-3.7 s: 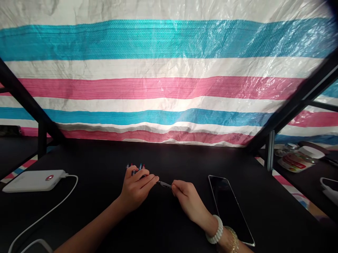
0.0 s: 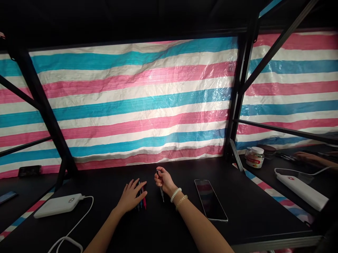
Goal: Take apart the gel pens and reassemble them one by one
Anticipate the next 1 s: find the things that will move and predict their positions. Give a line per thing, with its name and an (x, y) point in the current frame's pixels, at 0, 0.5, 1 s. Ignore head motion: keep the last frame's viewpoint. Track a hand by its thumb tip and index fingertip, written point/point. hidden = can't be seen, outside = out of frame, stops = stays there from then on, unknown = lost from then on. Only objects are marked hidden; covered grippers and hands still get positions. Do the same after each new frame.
gray-grip gel pen: (161, 188) (174, 192) (170, 199)
left hand: (145, 192)/(145, 182) (163, 199)/(164, 190) (152, 186)/(155, 177)
right hand: (156, 168)/(154, 167) (164, 173)/(164, 172) (164, 180)/(164, 177)

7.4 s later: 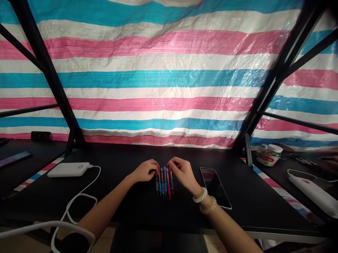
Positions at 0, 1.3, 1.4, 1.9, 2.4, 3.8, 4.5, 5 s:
gray-grip gel pen with clear barrel: (157, 182) (162, 172) (163, 172) (163, 175) (162, 181) (165, 181) (164, 180) (165, 177)
left hand: (152, 173)/(158, 177) (157, 166)/(163, 167) (157, 166)/(164, 165) (159, 166)/(162, 167) (160, 171)/(160, 175) (161, 173)/(163, 175) (160, 171)/(161, 175) (162, 170)/(163, 167)
right hand: (170, 162)/(169, 168) (169, 170)/(166, 175) (169, 170)/(166, 175) (172, 170)/(170, 177) (175, 176)/(172, 180) (174, 164)/(180, 177) stops

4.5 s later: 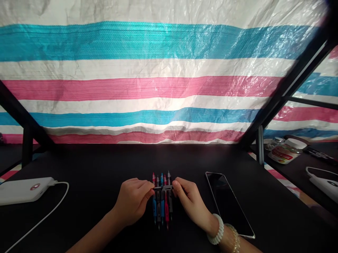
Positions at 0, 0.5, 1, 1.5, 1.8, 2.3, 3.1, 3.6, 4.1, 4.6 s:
gray-grip gel pen with clear barrel: (159, 188) (160, 183) (157, 183) (157, 180) (156, 177) (156, 177) (155, 176) (155, 178) (155, 175) (154, 174)
left hand: (153, 188)/(155, 193) (155, 186)/(157, 182) (153, 184)/(153, 182) (148, 173)/(150, 178) (150, 177)/(151, 176) (150, 177)/(151, 176) (148, 177)/(150, 174) (147, 173)/(149, 172) (145, 171)/(146, 170) (141, 169)/(142, 167)
right hand: (173, 180)/(179, 196) (174, 176)/(180, 193) (169, 182)/(168, 190) (169, 185)/(168, 182) (177, 174)/(171, 180) (174, 176)/(172, 179) (173, 178)/(169, 184) (169, 188)/(172, 186) (172, 188)/(174, 186) (176, 181)/(178, 182)

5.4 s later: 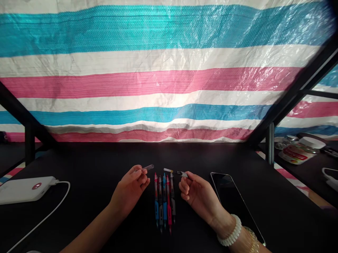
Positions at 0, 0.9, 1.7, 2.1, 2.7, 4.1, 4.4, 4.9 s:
gray-grip gel pen with clear barrel: (148, 168) (152, 171) (157, 176) (160, 178) (160, 179) (157, 180) (156, 182) (154, 179)
left hand: (142, 171)/(140, 170) (143, 172)/(142, 172) (148, 177)/(144, 177) (149, 177)/(146, 176) (152, 180)/(149, 178) (150, 181)/(152, 178) (150, 182)/(153, 180) (148, 181)/(151, 178)
right hand: (186, 172)/(191, 184) (189, 167)/(192, 182) (186, 173)/(188, 179) (177, 182)/(178, 180) (178, 182)/(182, 182) (175, 182)/(177, 182) (176, 183)/(176, 192) (174, 186)/(173, 182)

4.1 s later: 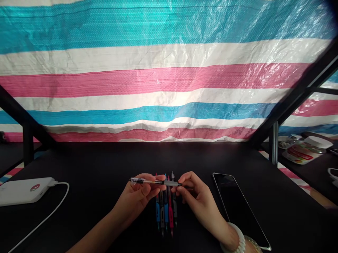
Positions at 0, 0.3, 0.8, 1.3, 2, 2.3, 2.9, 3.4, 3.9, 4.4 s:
gray-grip gel pen with clear barrel: (158, 182) (157, 184) (155, 181) (158, 186) (157, 188) (156, 186) (157, 187) (158, 191) stops
left hand: (151, 183)/(153, 180) (151, 184)/(154, 182) (149, 183)/(151, 180) (153, 185)/(155, 183) (154, 190)/(151, 185) (154, 189)/(150, 184) (154, 188)/(151, 185) (156, 192)/(153, 189) (155, 191)/(152, 188) (158, 190)/(154, 189)
right hand: (177, 184)/(178, 183) (178, 185)/(178, 194) (175, 188)/(174, 183) (182, 180)/(179, 192) (179, 188)/(182, 206) (175, 192)/(175, 191) (175, 194)/(175, 194) (177, 191)/(180, 210) (174, 194)/(180, 208) (176, 189)/(180, 213)

